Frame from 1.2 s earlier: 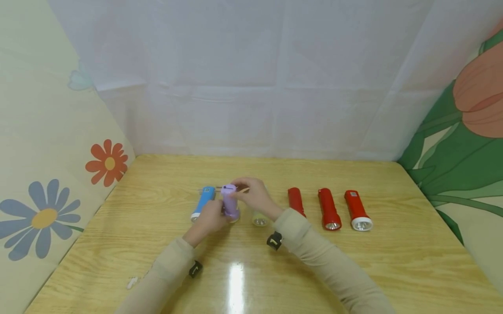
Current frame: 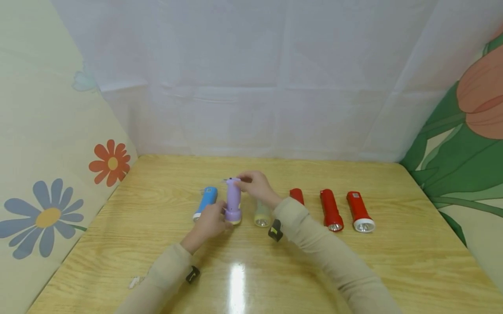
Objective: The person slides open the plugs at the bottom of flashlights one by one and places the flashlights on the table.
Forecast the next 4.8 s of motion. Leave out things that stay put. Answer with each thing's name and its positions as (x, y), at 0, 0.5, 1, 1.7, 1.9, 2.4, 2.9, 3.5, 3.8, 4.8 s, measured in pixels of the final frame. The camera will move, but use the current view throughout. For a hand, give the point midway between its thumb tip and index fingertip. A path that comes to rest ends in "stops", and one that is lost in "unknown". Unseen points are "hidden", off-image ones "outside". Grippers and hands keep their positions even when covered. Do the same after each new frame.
left hand: (231, 220) (230, 220) (231, 221) (232, 223) (232, 223) (233, 220) (234, 220) (235, 219) (236, 216) (252, 223)
right hand: (236, 182) (237, 180) (237, 180) (240, 184) (241, 185) (241, 190) (239, 193) (242, 190) (247, 189) (277, 193)

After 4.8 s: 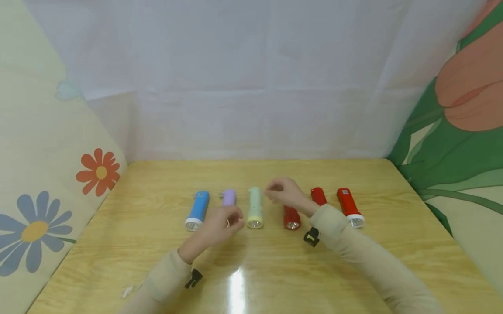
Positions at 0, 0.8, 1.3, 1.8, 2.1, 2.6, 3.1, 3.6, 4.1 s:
left hand: (244, 225) (254, 223) (253, 215) (254, 213) (253, 221) stops
right hand: (268, 194) (271, 194) (268, 188) (263, 186) (259, 187) stops

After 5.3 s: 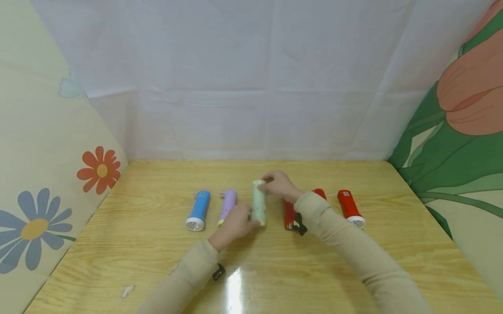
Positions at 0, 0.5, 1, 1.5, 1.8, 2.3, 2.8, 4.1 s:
right hand: (262, 184) (262, 184) (261, 183) (259, 186) (259, 189) (259, 192) (259, 195) (269, 193)

